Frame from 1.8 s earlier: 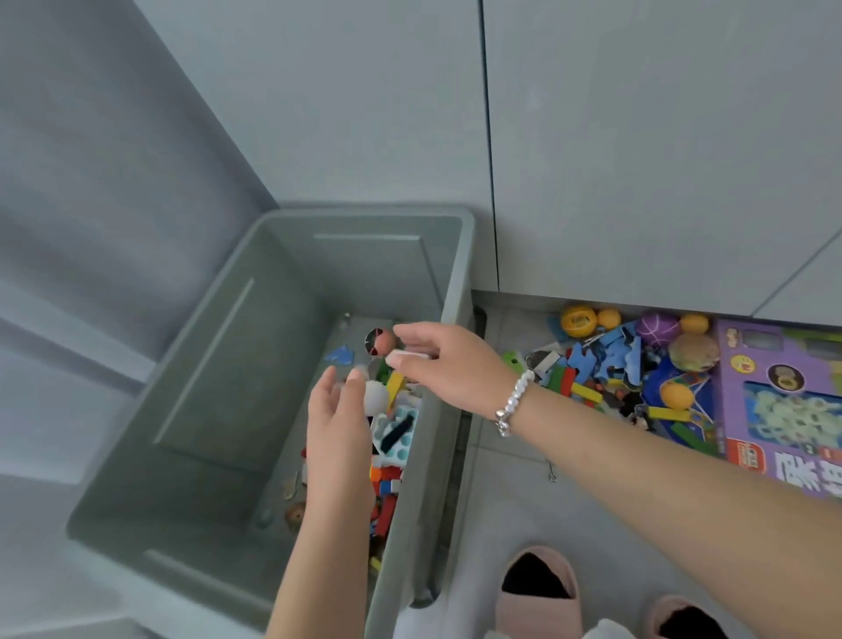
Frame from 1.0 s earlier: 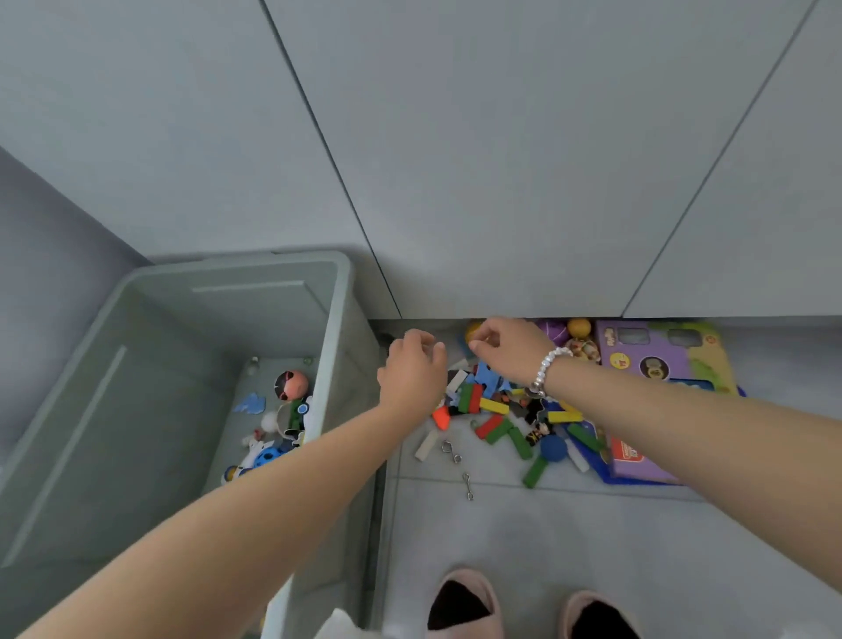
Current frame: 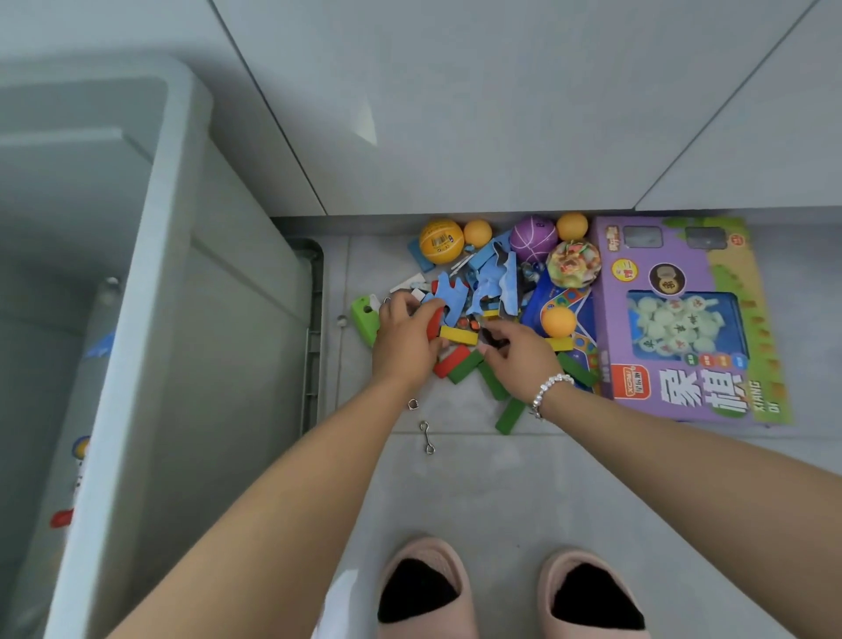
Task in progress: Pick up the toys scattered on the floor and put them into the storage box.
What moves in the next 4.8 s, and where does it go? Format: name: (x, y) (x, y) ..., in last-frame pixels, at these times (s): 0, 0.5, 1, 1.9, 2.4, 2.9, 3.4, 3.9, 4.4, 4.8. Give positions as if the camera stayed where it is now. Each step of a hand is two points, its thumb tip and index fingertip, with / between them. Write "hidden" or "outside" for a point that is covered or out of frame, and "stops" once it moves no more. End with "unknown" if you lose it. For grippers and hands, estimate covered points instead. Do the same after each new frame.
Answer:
red and green block pair: (434, 324) (447, 329) (486, 353) (512, 381) (505, 380) (503, 383) (502, 384) (499, 381) (522, 374) (536, 372)
left hand: (443, 335)/(440, 298) (470, 338)/(456, 293) (487, 362)/(468, 339) (439, 368)/(435, 355) (405, 322)/(392, 325) (350, 327)/(334, 310) (361, 346)/(355, 343) (368, 345)/(362, 362) (455, 324)/(457, 337) (446, 304)/(466, 321)
right hand: (480, 342)/(483, 317) (481, 304)/(469, 313) (477, 328)/(464, 330) (477, 344)/(471, 352) (470, 345)/(468, 346) (467, 344)/(463, 352) (465, 345)/(463, 354) (464, 343)/(461, 354) (493, 334)/(487, 342) (509, 326)/(501, 338)

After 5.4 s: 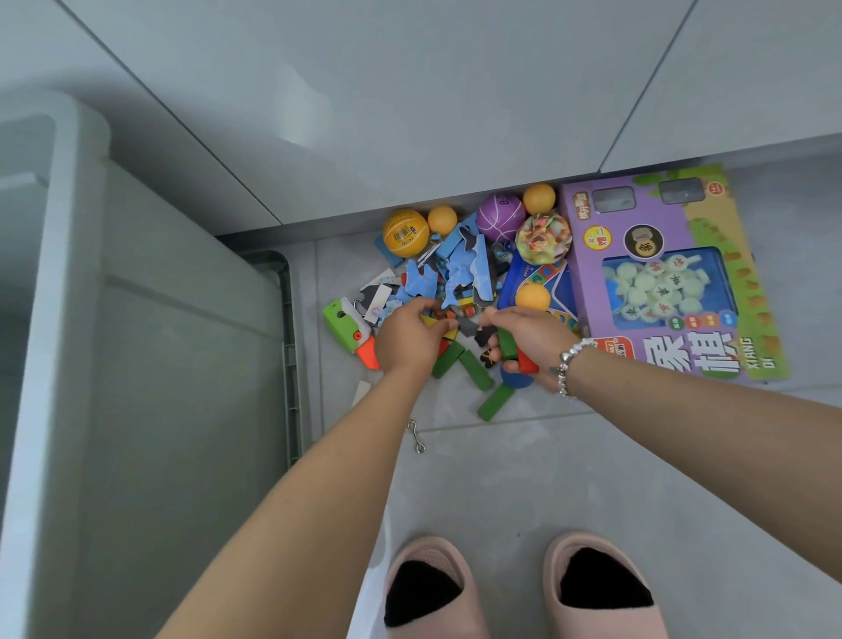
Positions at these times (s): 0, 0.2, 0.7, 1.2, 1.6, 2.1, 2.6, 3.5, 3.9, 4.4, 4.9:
small orange ball: (533, 298) (533, 298) (533, 298) (533, 298) (533, 298) (527, 295) (522, 293) outside outside hidden hidden
red and green block pair: (517, 353) (517, 355) (497, 335) (507, 334) (516, 332) (529, 331) (556, 332) outside hidden hidden hidden
left hand: (453, 313)/(438, 300) (462, 323)/(454, 319) (439, 333)/(440, 339) (432, 329)/(433, 357) (415, 323)/(419, 366) (471, 322)/(479, 324) (514, 276)/(511, 283) outside outside (325, 339)/(335, 316) (429, 433)/(411, 428)
right hand: (483, 309)/(478, 322) (482, 311)/(477, 325) (468, 340)/(474, 330) (461, 354)/(475, 339) (460, 357)/(479, 345) (492, 314)/(482, 304) (526, 296)/(526, 294) outside outside (388, 325)/(380, 319) (478, 424)/(478, 404)

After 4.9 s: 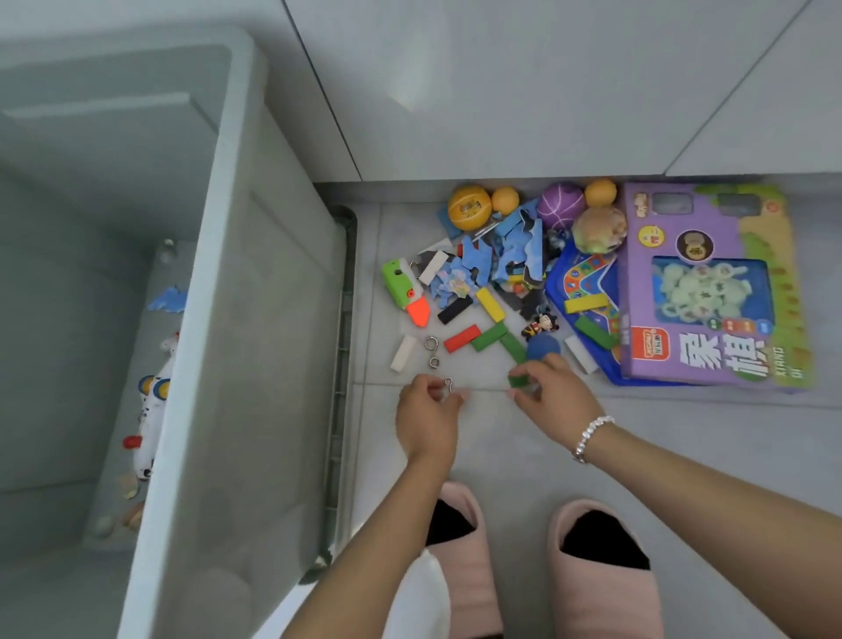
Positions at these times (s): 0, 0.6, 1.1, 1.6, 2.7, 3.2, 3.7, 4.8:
red and green block pair: (475, 339) (475, 339) (475, 339) (475, 339) (475, 339) (484, 341) (547, 351) (621, 380)
beige wooden block: (403, 353) (403, 353) (405, 351) (408, 349) (504, 361) (538, 366) hidden hidden
twisted metal puzzle piece: (446, 387) (443, 375) hidden hidden (516, 368) (553, 372) hidden hidden
linked metal ring puzzle: (432, 352) (432, 352) (431, 348) (437, 357) (517, 360) (552, 363) hidden (617, 354)
left hand: (464, 390)/(446, 384) (440, 373)/(436, 381) (440, 356)/(427, 348) (447, 367)/(440, 374) (486, 333)/(484, 332) (492, 350)/(483, 325) (550, 363)/(540, 340) (555, 327)/(552, 302)
right hand: (511, 388)/(512, 372) (512, 378)/(511, 366) (510, 379)/(507, 374) (498, 370)/(496, 371) (512, 329)/(484, 339) (538, 328)/(518, 342) (560, 307)/(522, 332) (620, 323)/(590, 350)

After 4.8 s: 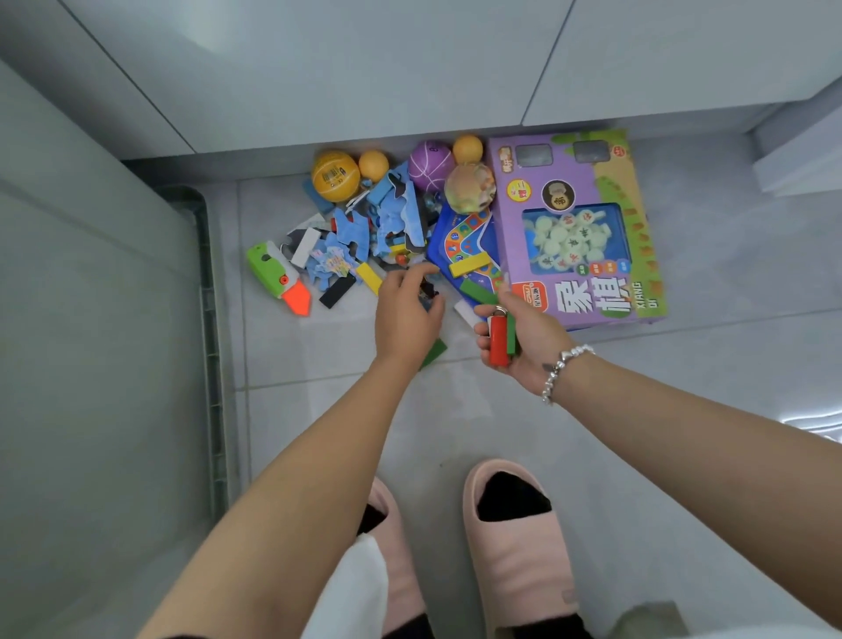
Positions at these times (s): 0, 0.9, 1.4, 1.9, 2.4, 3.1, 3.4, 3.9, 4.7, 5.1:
red and green block pair: (503, 337) (500, 331) (500, 333) (502, 333) (473, 316) outside outside outside hidden hidden
Mickey Mouse cutout: (428, 292) (418, 271) (418, 278) (430, 271) (370, 276) outside hidden hidden hidden hidden
left hand: (440, 293)/(435, 268) (429, 273)/(415, 265) (427, 269)/(426, 254) (442, 269)/(430, 262) (404, 267)/(396, 266) outside outside (96, 131)/(115, 104) (381, 172)/(347, 163) (394, 161)/(369, 169)
right hand: (496, 280)/(473, 311) (494, 277)/(470, 305) (492, 281)/(469, 307) (494, 283)/(472, 309) (466, 264)/(441, 290) outside outside (252, 141)/(240, 159) (419, 175)/(447, 139) (415, 179)/(440, 147)

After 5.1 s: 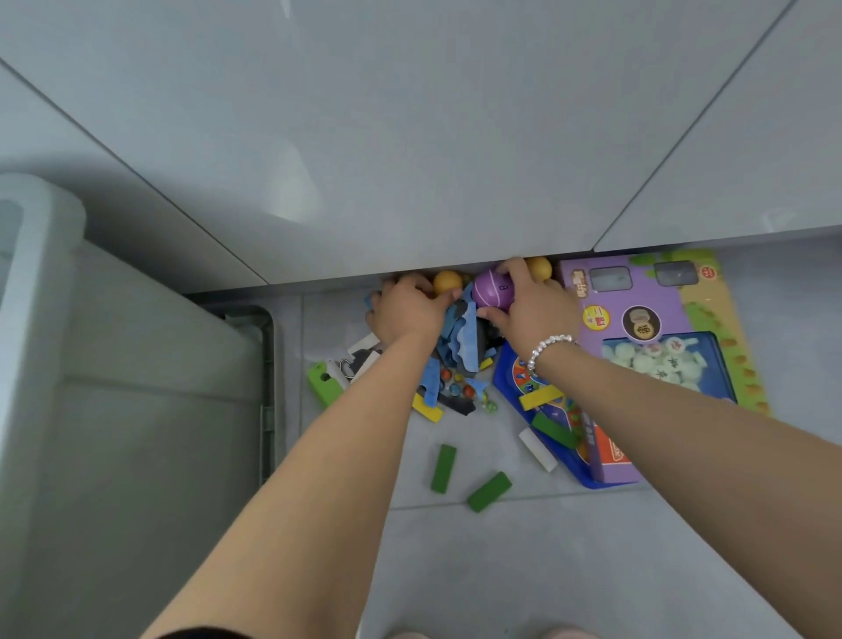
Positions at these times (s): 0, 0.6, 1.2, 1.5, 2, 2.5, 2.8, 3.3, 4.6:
small orange ball: (447, 283) (423, 286) outside outside outside hidden hidden hidden hidden
yellow mini basketball: (410, 298) (406, 298) (87, 434) outside outside outside hidden hidden hidden
purple mini basketball: (493, 290) (504, 303) (330, 283) outside outside outside outside hidden hidden
multicoloured patterned ball: hidden (532, 325) (350, 378) outside hidden hidden hidden hidden hidden
green wooden block: (443, 468) (443, 468) (443, 468) (443, 468) (443, 468) (443, 468) (443, 468) (451, 468) (422, 461)
left hand: (457, 283)/(430, 287) (441, 282)/(420, 283) outside unknown
right hand: (479, 303)/(505, 269) (488, 317)/(514, 272) (219, 365)/(279, 242) unknown

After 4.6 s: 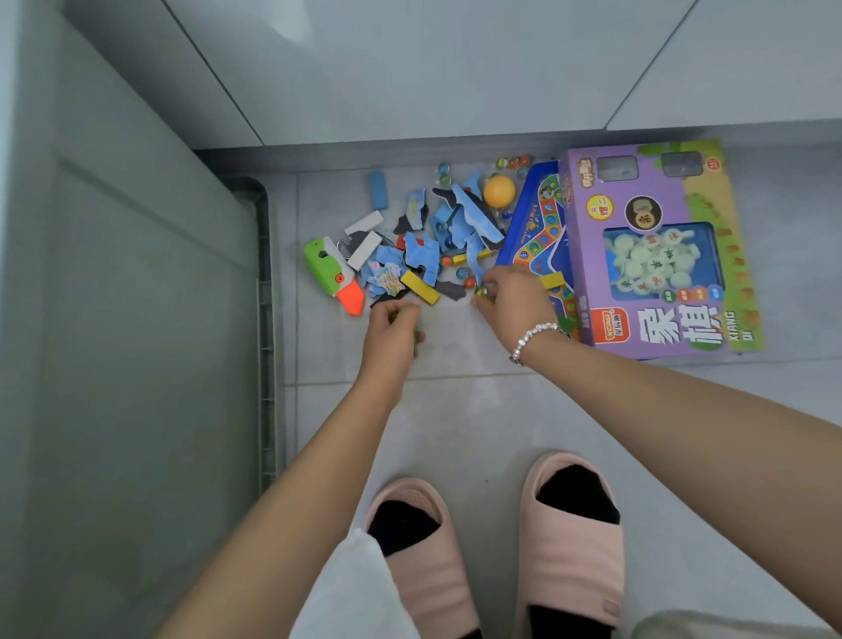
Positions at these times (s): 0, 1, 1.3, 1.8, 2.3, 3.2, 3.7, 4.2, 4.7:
green wooden block: (417, 336) (396, 320) (392, 319) (389, 324) (385, 324) (381, 328) stops
handful of glass marbles: (482, 290) (466, 303) (475, 310) (471, 288) (467, 268) (468, 288) (486, 270) (462, 273) (446, 278)
left hand: (416, 302)/(415, 308) (411, 294)/(420, 310) (408, 292)/(417, 308) (404, 293)/(417, 310) (399, 294)/(414, 311) (393, 298)/(409, 314) stops
right hand: (477, 291)/(484, 276) (463, 288)/(464, 286) (454, 273)/(453, 293) (439, 274)/(453, 272) (443, 262)/(449, 258) (455, 263)/(451, 269) (455, 264)/(461, 262) (438, 276)/(450, 261) (442, 251)/(446, 283)

